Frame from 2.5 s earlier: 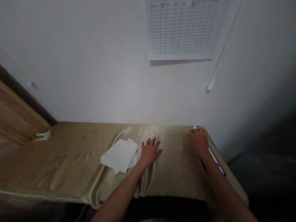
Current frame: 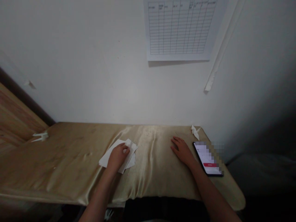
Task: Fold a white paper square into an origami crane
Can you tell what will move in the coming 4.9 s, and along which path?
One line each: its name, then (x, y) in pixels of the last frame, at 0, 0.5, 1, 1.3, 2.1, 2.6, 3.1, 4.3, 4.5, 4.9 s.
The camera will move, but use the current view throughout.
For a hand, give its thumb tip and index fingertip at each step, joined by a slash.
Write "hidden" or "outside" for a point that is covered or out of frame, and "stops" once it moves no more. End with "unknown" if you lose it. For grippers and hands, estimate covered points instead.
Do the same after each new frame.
white paper square with perforated edge: (123, 152) (139, 139) (163, 142) (163, 142) (168, 152) (167, 152) (167, 152) (167, 151) (167, 151) (166, 148)
left hand: (128, 148)/(129, 149) (145, 141)/(146, 140) (166, 152)/(167, 151) (164, 153)/(166, 147) (161, 157)/(162, 145) (166, 156)/(165, 145) (166, 157)/(161, 143) (162, 168)/(163, 151) (161, 163)/(163, 152) (161, 158)/(161, 154)
right hand: (172, 146)/(171, 140) (174, 145)/(172, 141) (177, 143)/(175, 139) (173, 146)/(171, 138) (174, 147)/(173, 147) (171, 150)/(166, 143) (170, 149)/(175, 139) (174, 167)/(172, 150) (175, 166)/(172, 153) (178, 153)/(176, 153)

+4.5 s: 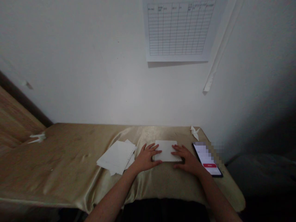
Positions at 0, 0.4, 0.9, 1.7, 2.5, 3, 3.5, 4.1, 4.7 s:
left hand: (161, 164)/(162, 153) (161, 159)/(160, 155) (157, 151)/(154, 139) (157, 152)/(159, 150) (157, 152)/(159, 147) (157, 151)/(160, 146) stops
right hand: (175, 167)/(171, 154) (177, 154)/(175, 154) (177, 149)/(176, 149) (174, 150)/(174, 147) stops

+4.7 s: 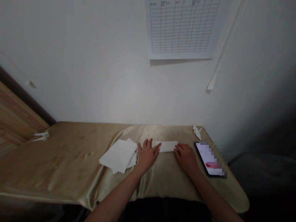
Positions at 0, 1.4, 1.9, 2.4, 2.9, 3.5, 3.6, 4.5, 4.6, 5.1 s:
left hand: (158, 150)/(161, 143) (162, 151)/(160, 143) (165, 151)/(160, 143) (162, 152)/(160, 144) (158, 153)/(160, 143) (155, 152)/(159, 144) (156, 152)/(158, 144) (157, 153)/(158, 146) (160, 153)/(159, 147) (167, 152)/(159, 143)
right hand: (176, 149)/(175, 147) (176, 150)/(174, 146) (167, 150)/(170, 143) (170, 150)/(174, 140) (177, 149)/(178, 138) (179, 149)/(176, 144) (179, 149)/(176, 145) (175, 151)/(173, 143) (173, 152)/(172, 143) (169, 152)/(172, 142)

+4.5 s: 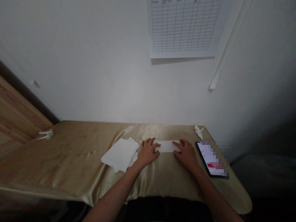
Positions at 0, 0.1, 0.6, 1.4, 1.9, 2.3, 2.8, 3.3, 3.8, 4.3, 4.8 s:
left hand: (158, 152)/(159, 146) (161, 153)/(160, 146) (168, 151)/(160, 142) (158, 153)/(159, 144) (157, 153)/(158, 145) (165, 152)/(159, 143) (168, 152)/(159, 141) (162, 152)/(158, 144) (156, 153)/(158, 144) (156, 151)/(157, 144) (158, 151)/(157, 141)
right hand: (176, 151)/(175, 142) (174, 152)/(173, 142) (171, 151)/(173, 141) (181, 152)/(176, 144) (182, 150)/(177, 146) (173, 152)/(176, 146) (172, 152)/(176, 146) (179, 151)/(178, 145) (183, 152)/(178, 144) (181, 146)/(178, 144) (179, 149)/(180, 140)

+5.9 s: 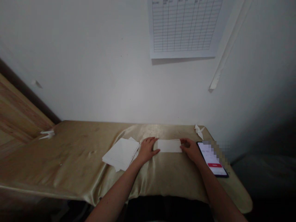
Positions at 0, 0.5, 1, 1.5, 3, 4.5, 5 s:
left hand: (158, 151)/(158, 139) (159, 145)/(159, 140) (157, 142)/(159, 142) (161, 152)/(162, 150) (162, 160)/(164, 152) (162, 151)/(162, 150) (160, 148)/(159, 137)
right hand: (182, 146)/(180, 140) (182, 146)/(179, 144) (181, 148)/(178, 149) (178, 156)/(177, 153) (180, 149)/(174, 145) (182, 153)/(175, 150) (177, 147)/(177, 149)

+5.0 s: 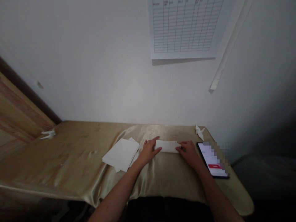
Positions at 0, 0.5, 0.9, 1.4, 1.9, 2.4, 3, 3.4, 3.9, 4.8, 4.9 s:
left hand: (161, 149)/(160, 138) (159, 149)/(161, 147) (159, 149)/(161, 147) (159, 149)/(161, 146) (159, 148)/(161, 146) (159, 148)/(160, 146) (162, 150)/(160, 146) (163, 150)/(164, 144) (165, 152)/(163, 144) (156, 152)/(158, 146) (155, 152)/(157, 146)
right hand: (177, 148)/(178, 149) (175, 147)/(176, 146) (175, 149)/(174, 146) (175, 148)/(173, 146) (175, 148)/(175, 144) (175, 148)/(175, 144) (175, 148)/(175, 144) (175, 148)/(175, 144) (169, 150)/(176, 144) (176, 151)/(176, 142) (177, 151)/(176, 142)

